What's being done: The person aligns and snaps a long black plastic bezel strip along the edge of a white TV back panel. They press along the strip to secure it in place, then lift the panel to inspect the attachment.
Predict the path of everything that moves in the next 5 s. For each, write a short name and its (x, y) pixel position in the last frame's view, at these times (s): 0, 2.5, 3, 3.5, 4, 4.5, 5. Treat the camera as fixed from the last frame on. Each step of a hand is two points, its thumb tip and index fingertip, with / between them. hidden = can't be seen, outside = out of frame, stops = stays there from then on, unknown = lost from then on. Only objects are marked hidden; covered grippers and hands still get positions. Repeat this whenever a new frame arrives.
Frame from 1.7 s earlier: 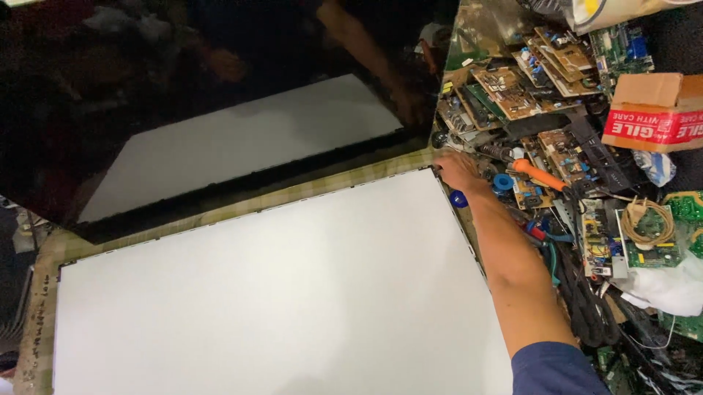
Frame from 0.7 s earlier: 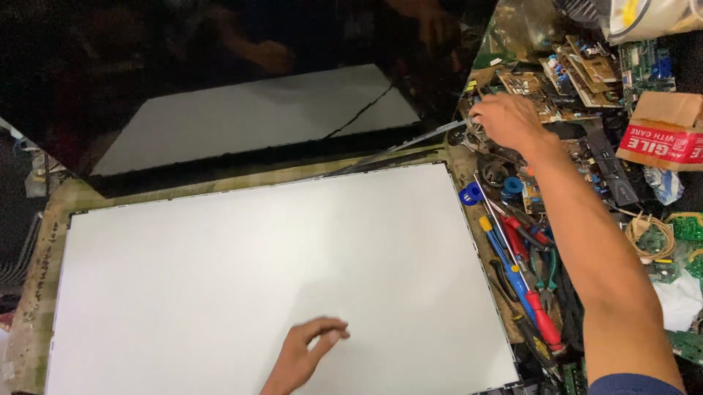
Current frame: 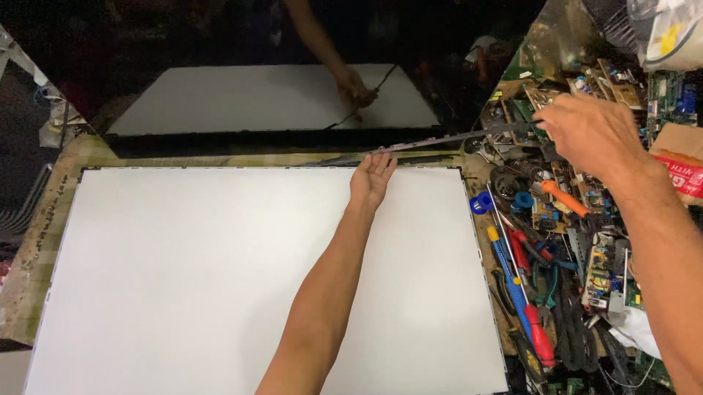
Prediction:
long black plastic bezel strip: (415, 144) (362, 216) (283, 320) (268, 350) (267, 356) (267, 358) (268, 349)
left hand: (368, 156)/(379, 152) (253, 198)/(252, 187) (151, 332)/(165, 320) (136, 365)/(155, 355) (135, 373)/(152, 363) (145, 374)/(153, 363) (134, 367)/(146, 353)
right hand: (548, 125)/(542, 122) (602, 246)/(596, 235) (493, 314)/(489, 312) (429, 337)/(429, 320) (408, 340)/(406, 339) (400, 349)/(398, 345) (407, 348)/(406, 343)

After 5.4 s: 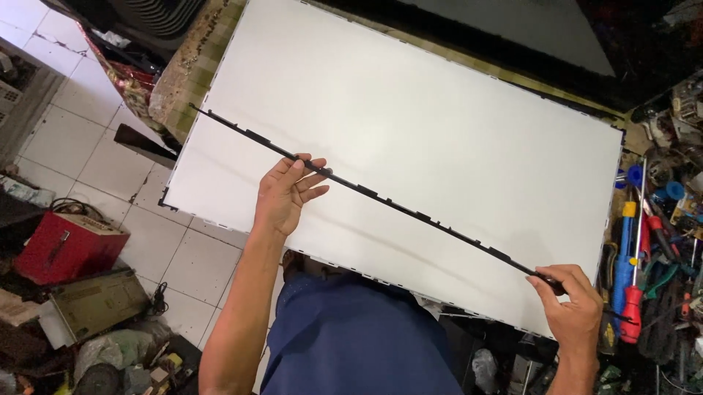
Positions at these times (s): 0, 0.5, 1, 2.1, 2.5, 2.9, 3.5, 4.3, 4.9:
left hand: (301, 161)/(308, 158) (306, 151)/(312, 149) (304, 159)/(310, 145) (300, 159)/(296, 163) (299, 159)/(294, 170) (299, 161)/(302, 163) (302, 160)/(308, 159) (300, 159)/(299, 168) (299, 163)/(301, 166)
right hand: (530, 278)/(537, 271) (542, 275)/(551, 273) (542, 271)/(555, 273) (537, 270)/(539, 265) (526, 274)/(532, 265) (532, 273)/(536, 265) (539, 269)/(539, 263) (520, 276)/(523, 266) (525, 276)/(528, 267)

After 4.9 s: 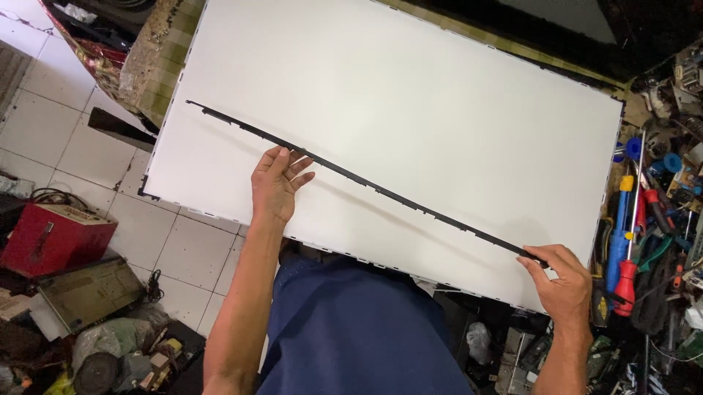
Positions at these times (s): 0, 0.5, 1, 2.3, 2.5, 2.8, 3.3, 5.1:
long black plastic bezel strip: (400, 199) (400, 198) (399, 200) (394, 200) (391, 197) (391, 197) (388, 171) (394, 249)
left hand: (285, 147)/(287, 150) (289, 150)/(288, 155) (288, 155)/(287, 159) (288, 155)/(286, 161) (287, 153)/(286, 159) (279, 150)/(277, 153) (254, 134)/(247, 135) (282, 213)/(279, 206)
right hand: (520, 259)/(524, 249) (528, 259)/(532, 249) (522, 257)/(527, 247) (514, 257)/(518, 245) (514, 255)/(517, 245) (506, 250)/(508, 239) (491, 208)/(497, 201) (484, 279)/(483, 275)

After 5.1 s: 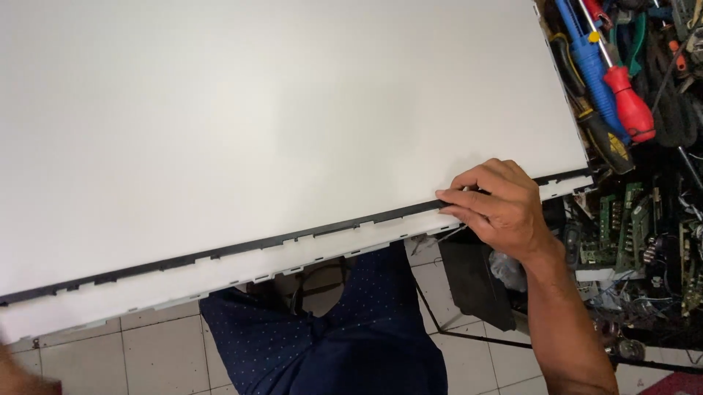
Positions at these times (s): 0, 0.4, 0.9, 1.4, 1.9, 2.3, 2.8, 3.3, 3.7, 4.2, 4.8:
long black plastic bezel strip: (286, 238) (273, 250) (273, 268) (260, 280) (259, 279) (258, 278) (227, 282) (232, 268) (225, 275) (221, 271) (218, 269)
left hand: (62, 293)/(49, 285) (193, 280)/(187, 263) (194, 301)/(196, 294) (190, 310)/(195, 314) (190, 309)/(195, 308) (196, 300)/(195, 300) (141, 327)/(135, 324) (101, 320)/(101, 320) (91, 333)/(94, 330) (103, 326)/(95, 325) (88, 331)/(96, 320)
right hand: (443, 201)/(438, 198) (445, 214)/(444, 208) (455, 215)/(450, 208) (459, 223)/(459, 220) (464, 222)/(461, 217) (465, 216)/(463, 212) (467, 205)/(467, 208) (456, 206)/(455, 208) (448, 209)/(446, 210) (448, 204)/(446, 202) (448, 200)/(446, 199)

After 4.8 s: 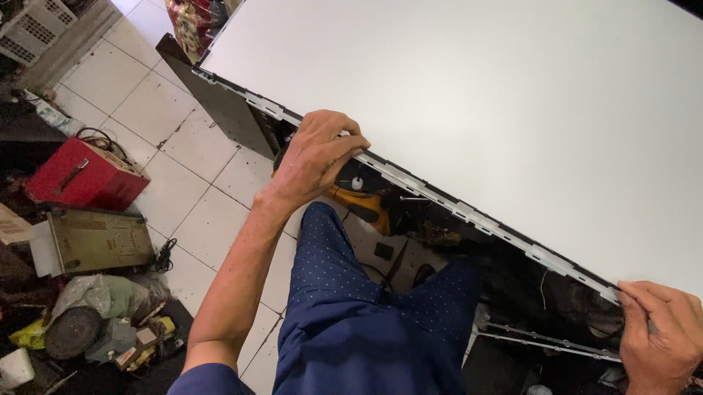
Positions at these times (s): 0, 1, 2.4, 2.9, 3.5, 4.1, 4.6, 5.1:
long black plastic bezel strip: (423, 184) (445, 199) (464, 207) (463, 210) (482, 223) (486, 226) (488, 226) (496, 228)
left hand: (360, 147)/(367, 145) (359, 148)/(367, 144) (442, 193)/(447, 188) (441, 195)/(446, 195) (435, 194)/(442, 199) stops
right hand: (622, 287)/(621, 285) (620, 291)/(619, 284) (627, 290)/(621, 283) (623, 293)/(622, 286) (616, 302)/(623, 300) (637, 313)/(640, 310) (643, 316)/(658, 310) (694, 333)/(679, 322)

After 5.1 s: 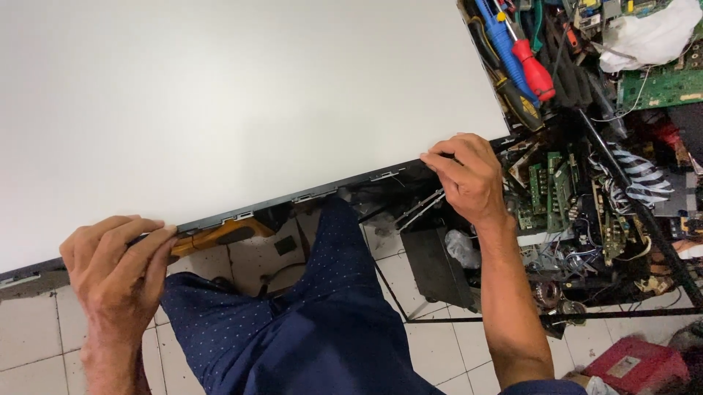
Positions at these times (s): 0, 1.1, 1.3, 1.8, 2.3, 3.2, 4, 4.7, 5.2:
long black plastic bezel strip: (246, 210) (263, 208) (260, 208) (262, 208) (262, 208) (251, 211) (272, 205) (277, 203) (271, 204)
left hand: (172, 225)/(172, 232) (173, 235)/(167, 234) (171, 236)/(163, 235) (170, 238)/(163, 230) (168, 238)/(162, 230) (443, 178)/(459, 163) (480, 155)/(482, 152) (477, 157)/(481, 155) (484, 200)/(494, 194)
right hand: (437, 154)/(422, 156) (464, 154)/(447, 166) (456, 152)/(455, 160) (524, 145)/(503, 151) (511, 134)/(506, 142) (483, 141)/(465, 158) (521, 132)/(497, 149) (522, 133)/(500, 149) (512, 136)/(494, 152)

